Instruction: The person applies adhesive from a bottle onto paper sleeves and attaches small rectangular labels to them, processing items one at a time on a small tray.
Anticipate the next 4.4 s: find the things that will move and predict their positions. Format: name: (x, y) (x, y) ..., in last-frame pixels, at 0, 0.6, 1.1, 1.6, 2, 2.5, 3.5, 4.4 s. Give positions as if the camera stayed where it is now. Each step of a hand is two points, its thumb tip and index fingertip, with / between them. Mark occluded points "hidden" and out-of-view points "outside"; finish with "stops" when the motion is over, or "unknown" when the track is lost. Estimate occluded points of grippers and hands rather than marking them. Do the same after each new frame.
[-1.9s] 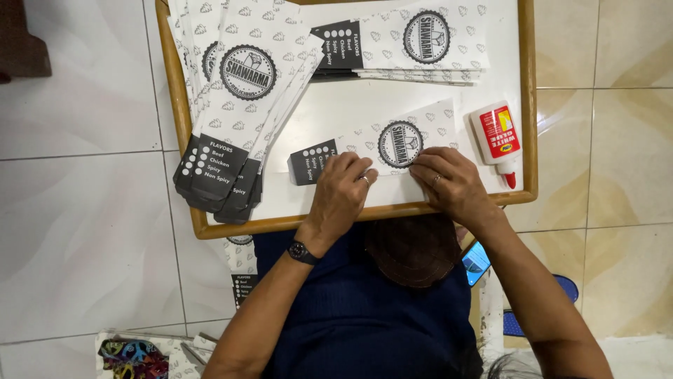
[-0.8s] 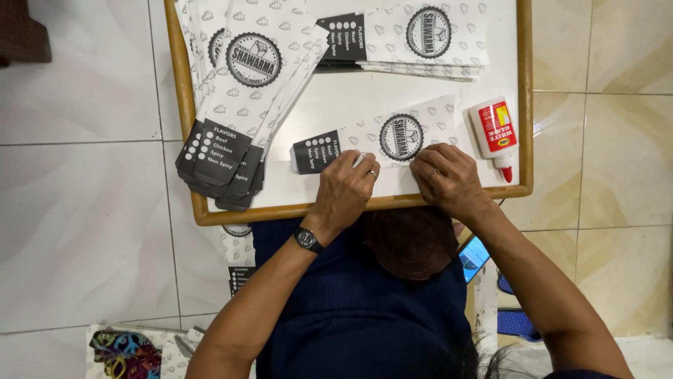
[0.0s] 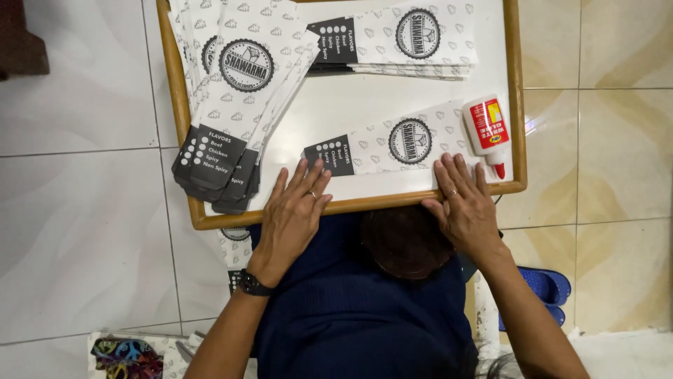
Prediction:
white glue bottle with red cap: (489, 131) (489, 131) (489, 131) (489, 131) (510, 119) (538, 144) (529, 150) (532, 153)
printed shawarma paper sleeve: (388, 145) (361, 143) (250, 77) (231, 97) stops
printed shawarma paper sleeve: (396, 36) (396, 36) (397, 43) (377, 132) (377, 133) (374, 137) (373, 159) (373, 141)
left hand: (331, 196)/(329, 170) (322, 189)/(310, 181) (225, 157)/(210, 134) (203, 158)/(207, 146) (337, 159)/(341, 146) (314, 161)/(333, 159) (347, 175)/(346, 175) (350, 180)/(352, 167)
right hand: (419, 201)/(434, 162) (440, 130)/(445, 119) (418, 71)/(410, 61) (454, 125)/(454, 118) (496, 124)/(515, 111) (542, 144)/(571, 146) (533, 150)/(559, 149) (531, 155)/(554, 154)

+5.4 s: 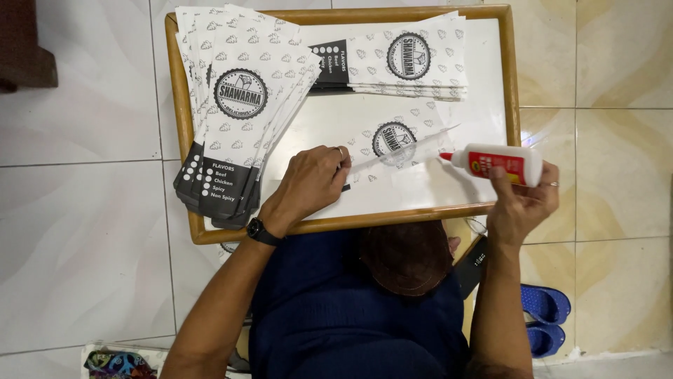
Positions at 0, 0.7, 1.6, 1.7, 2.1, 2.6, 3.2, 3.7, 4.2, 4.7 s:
white glue bottle with red cap: (496, 164) (488, 160) (349, 192) (346, 191) (396, 208) (441, 193) (496, 164) (485, 156) (473, 149) (473, 154)
printed shawarma paper sleeve: (376, 154) (376, 153) (377, 153) (377, 153) (377, 153) (376, 153) (366, 172) (359, 165) (242, 112) (244, 123)
printed shawarma paper sleeve: (387, 58) (387, 58) (387, 58) (387, 58) (387, 58) (387, 58) (387, 58) (387, 58) (378, 149) (362, 160)
left hand: (343, 167)/(344, 169) (338, 163)/(339, 163) (337, 160)/(339, 159) (335, 160)/(339, 158) (355, 195)/(359, 180) (355, 198)/(358, 182) (336, 196)/(323, 197) (342, 189)/(333, 171) (233, 143)/(224, 117) (350, 192)/(349, 173)
right hand: (494, 166)/(519, 171) (487, 158)/(511, 164) (353, 199)/(372, 184) (351, 197)/(368, 182) (399, 188)/(384, 168) (460, 168)/(430, 155) (492, 141)/(495, 147) (451, 99)/(431, 70) (410, 161)/(399, 154) (462, 170)/(485, 153)

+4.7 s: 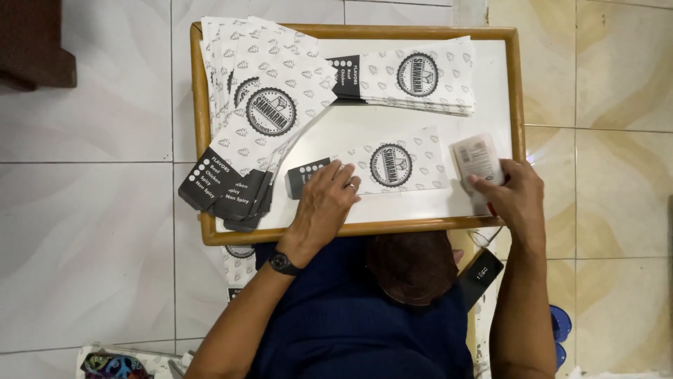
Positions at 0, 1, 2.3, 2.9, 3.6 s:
white glue bottle with red cap: (477, 167) (506, 187) (376, 189) (463, 196) (504, 176)
printed shawarma paper sleeve: (371, 168) (385, 171) (390, 161) (383, 169) (373, 180)
left hand: (357, 199)/(356, 181) (367, 162)/(358, 169) (364, 162)/(359, 166) (371, 214)/(374, 189) (336, 213)/(324, 212)
right hand: (467, 182)/(489, 167) (501, 188)/(515, 191) (376, 203)/(388, 190) (486, 190)/(462, 171) (505, 163)/(503, 174)

